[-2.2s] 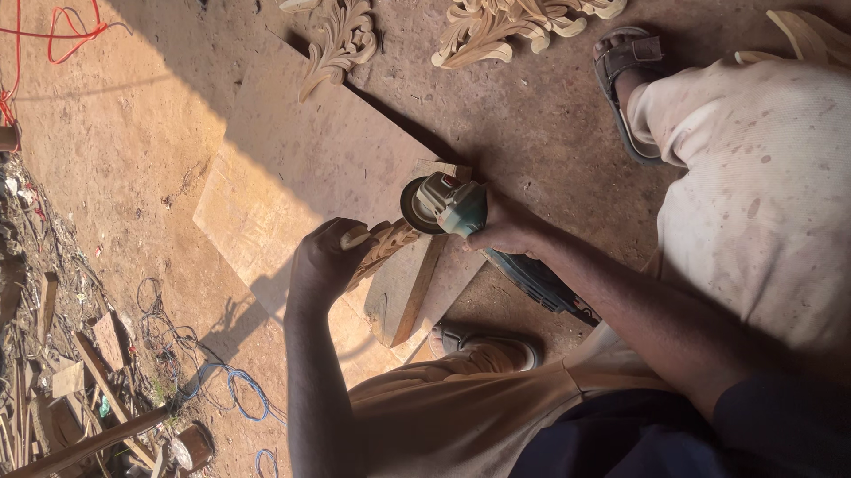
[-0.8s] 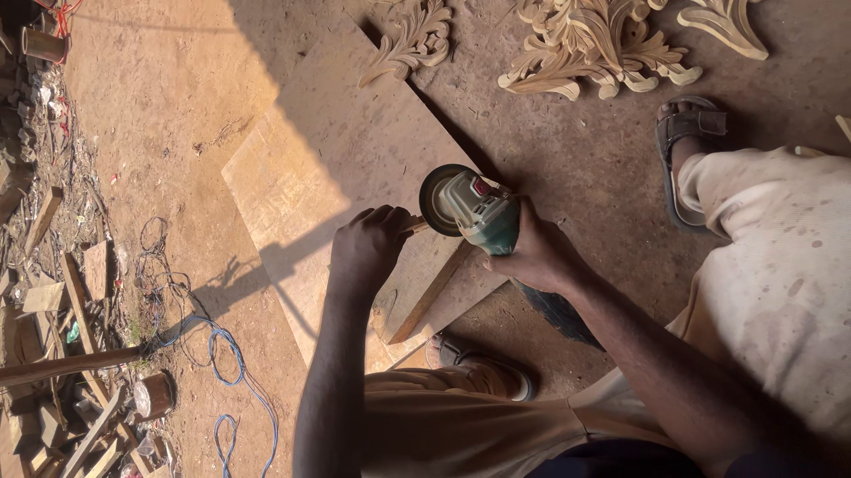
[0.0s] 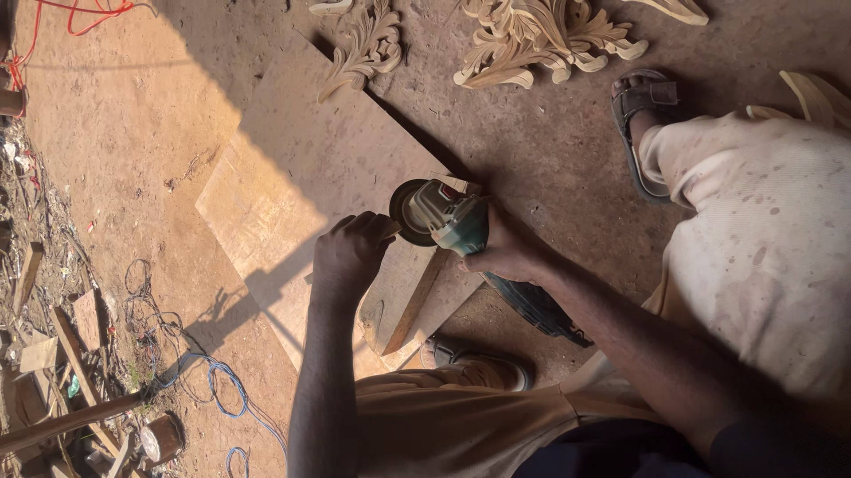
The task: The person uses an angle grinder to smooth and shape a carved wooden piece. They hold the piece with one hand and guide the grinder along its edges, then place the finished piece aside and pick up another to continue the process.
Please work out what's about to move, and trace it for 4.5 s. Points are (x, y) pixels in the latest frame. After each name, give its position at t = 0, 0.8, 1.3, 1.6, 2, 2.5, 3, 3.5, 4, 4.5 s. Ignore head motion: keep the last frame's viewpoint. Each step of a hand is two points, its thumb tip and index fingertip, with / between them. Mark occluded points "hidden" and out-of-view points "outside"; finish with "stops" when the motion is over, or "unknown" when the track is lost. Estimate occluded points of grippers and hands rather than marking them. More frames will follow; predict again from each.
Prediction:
green angle grinder: (471, 236) (466, 237) (483, 224) (486, 214) (481, 214) (490, 201) (518, 178) (511, 187) (499, 222) (482, 235)
carved wooden leaf piece: (391, 235) (367, 237) (376, 250) (357, 248) (353, 273) (381, 278) (405, 277) (389, 258) (365, 222) (365, 218)
left hand: (393, 234)/(386, 228) (361, 237)/(358, 233) (335, 249)/(324, 243) (315, 250)/(307, 243) (314, 278)/(304, 274) (438, 314)/(431, 301) (398, 231)/(354, 220) (358, 198)/(330, 199) (347, 198)/(305, 215) (370, 190)/(337, 203)
right hand: (470, 264)/(475, 202) (459, 268)/(459, 211) (470, 244)/(466, 204) (470, 232)/(468, 190) (468, 235)/(473, 183) (471, 216)/(479, 175) (499, 190)/(512, 156) (494, 200)/(509, 164) (481, 229)/(502, 196) (469, 244)/(487, 201)

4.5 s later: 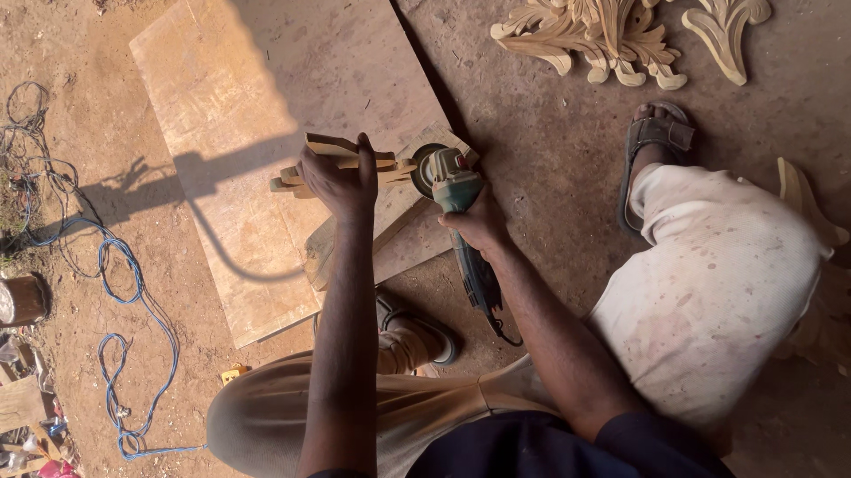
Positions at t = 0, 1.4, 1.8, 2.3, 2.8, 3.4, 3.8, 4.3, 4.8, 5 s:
green angle grinder: (459, 212) (471, 213) (458, 216) (474, 216) (463, 216) (464, 216) (471, 216) (485, 214) (489, 227) (473, 231)
carved wooden leaf piece: (348, 165) (357, 162) (353, 175) (337, 211) (342, 196) (354, 185) (345, 190) (321, 227) (330, 214) (324, 215)
left hand: (362, 136)/(322, 140) (371, 134)/(336, 132) (327, 151)/(292, 156) (275, 198)/(227, 219) (309, 180)/(280, 186) (339, 162)/(307, 169) (319, 171)/(283, 174) (261, 228)/(232, 250) (273, 207)/(241, 216) (274, 204)/(235, 217)
right hand: (444, 218)/(473, 180) (454, 219)/(484, 191) (442, 226)/(458, 195) (458, 227)/(488, 194) (451, 230)/(480, 189) (450, 228)/(479, 191) (452, 228)/(484, 191) (466, 221)/(501, 187) (471, 238)/(504, 202) (456, 242)/(484, 204)

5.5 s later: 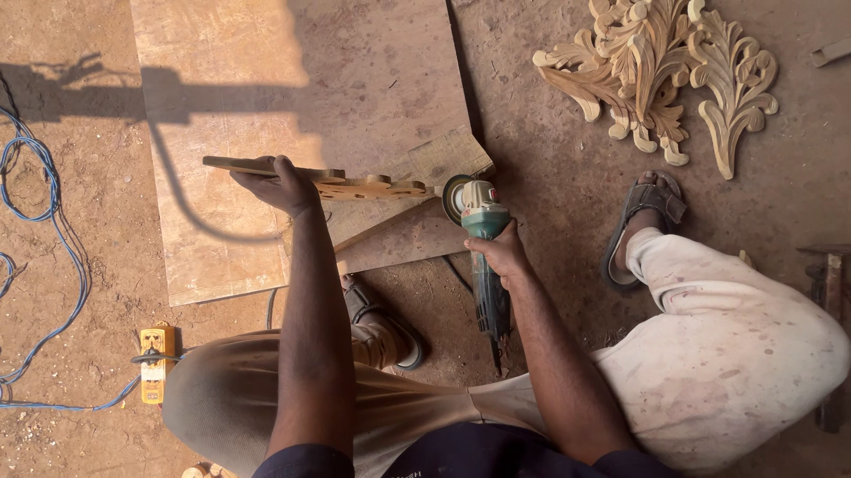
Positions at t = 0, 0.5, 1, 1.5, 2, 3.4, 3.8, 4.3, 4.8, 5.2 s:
green angle grinder: (485, 239) (483, 243) (512, 239) (524, 231) (504, 232) (475, 232) (549, 217) (539, 218) (524, 230) (534, 234)
carved wooden leaf piece: (326, 183) (329, 183) (355, 189) (326, 199) (327, 198) (321, 181) (377, 177) (383, 174) (365, 171) (367, 173)
left hand: (281, 160)/(228, 159) (283, 156)/(232, 159) (328, 146)/(272, 153) (401, 205)/(390, 191) (401, 203)/(385, 193) (385, 182)/(379, 187) (376, 179)/(368, 175) (399, 174)/(392, 165) (416, 168)/(399, 164) (412, 174)/(396, 166)
right hand: (468, 244)/(497, 217) (464, 248)/(475, 231) (501, 237)/(502, 234) (508, 231)/(513, 216) (486, 237)/(496, 213) (454, 237)/(479, 202) (531, 217)/(553, 193) (521, 224)/(550, 191) (506, 242)/(540, 199) (516, 241)/(525, 213)

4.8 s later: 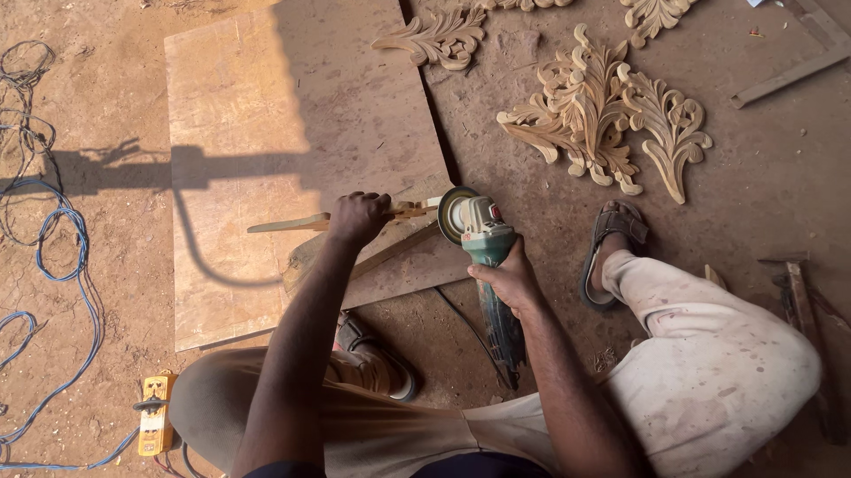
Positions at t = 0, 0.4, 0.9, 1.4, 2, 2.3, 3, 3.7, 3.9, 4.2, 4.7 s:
green angle grinder: (489, 260) (499, 265) (498, 264) (484, 263) (502, 248) (512, 254) (513, 251) (511, 244) (503, 244) (494, 255) (493, 257)
carved wooden leaf piece: (348, 218) (350, 219) (351, 217) (348, 220) (340, 223) (351, 233) (334, 225) (381, 209) (378, 208) (373, 211) (365, 221)
left hand: (394, 214)/(379, 212) (391, 219)/(376, 213) (391, 222)/(379, 216) (385, 220)/(370, 213) (381, 195)/(378, 178) (401, 239)/(395, 217) (389, 252)/(385, 198) (373, 215)/(373, 209) (369, 214)/(369, 210) (363, 212)/(360, 207) (353, 225)/(350, 217)
right hand: (473, 270)/(502, 234) (482, 270)/(491, 248) (480, 271)/(489, 246) (475, 265)/(475, 254) (490, 247)/(495, 238) (502, 249)/(501, 246) (499, 254)/(507, 244) (491, 248)/(498, 235) (486, 254)/(503, 227) (477, 262)/(504, 232) (476, 261)/(487, 238)

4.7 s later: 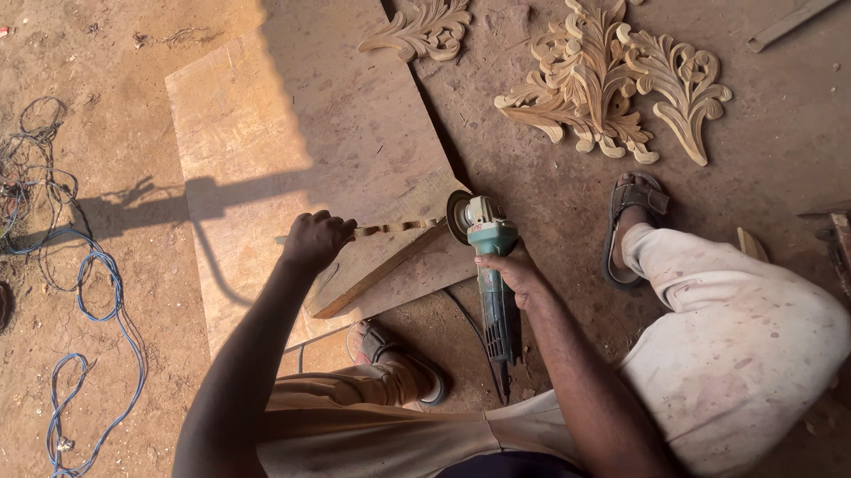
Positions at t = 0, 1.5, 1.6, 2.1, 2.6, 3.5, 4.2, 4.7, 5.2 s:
green angle grinder: (493, 255) (488, 250) (489, 246) (479, 245) (500, 243) (475, 248) (486, 242) (476, 245) (465, 246)
carved wooden leaf piece: (362, 230) (348, 228) (352, 235) (323, 255) (370, 241) (351, 258) stops
left hand: (350, 236)/(347, 227) (342, 242)/(341, 239) (344, 246)/(342, 245) (363, 254)/(359, 246) (366, 255)/(362, 246) (387, 263)/(386, 249) stops
right hand: (476, 261)/(487, 235) (471, 261)/(492, 222) (471, 259)/(501, 217) (465, 266)/(502, 217) (480, 256)/(515, 214) (464, 272)/(500, 224) (471, 264)/(508, 220) (465, 268)/(503, 222) (456, 273)/(493, 220)

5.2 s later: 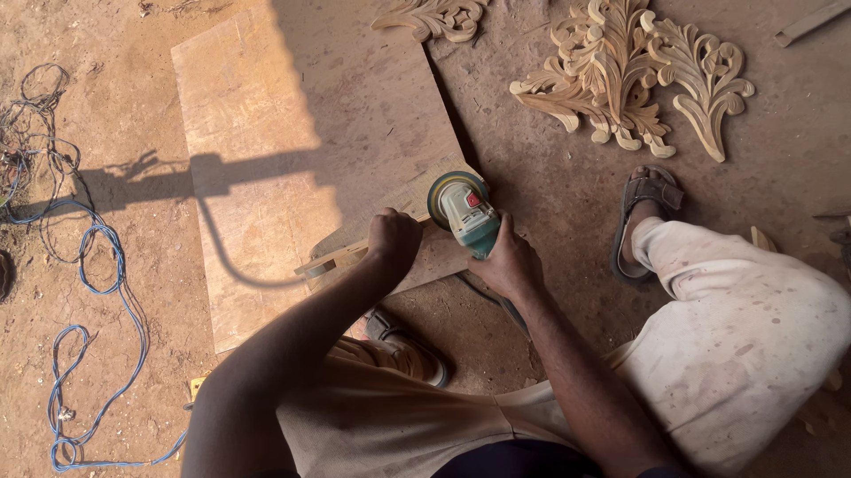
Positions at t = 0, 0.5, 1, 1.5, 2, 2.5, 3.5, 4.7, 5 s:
green angle grinder: (479, 235) (486, 232) (484, 231) (523, 219) (525, 219) (504, 223) (475, 239) (478, 235) (489, 235)
carved wooden leaf piece: (359, 248) (358, 251) (358, 249) (394, 226) (375, 228) (376, 232) (372, 240) (359, 253) (358, 249)
left hand: (399, 250)/(398, 238) (398, 248)/(396, 237) (398, 246)/(396, 236) (392, 234)/(389, 231) (367, 249)/(351, 222) (362, 226)/(356, 230) (379, 221)/(378, 225) (405, 238)/(404, 226) (400, 242)/(399, 224)
right hand: (469, 263)/(507, 209) (477, 259)/(510, 208) (476, 257)/(512, 207) (506, 236)/(548, 193) (503, 228)/(542, 192) (486, 234)/(522, 194) (461, 256)/(489, 210) (465, 261)/(504, 210) (472, 257)/(518, 209)

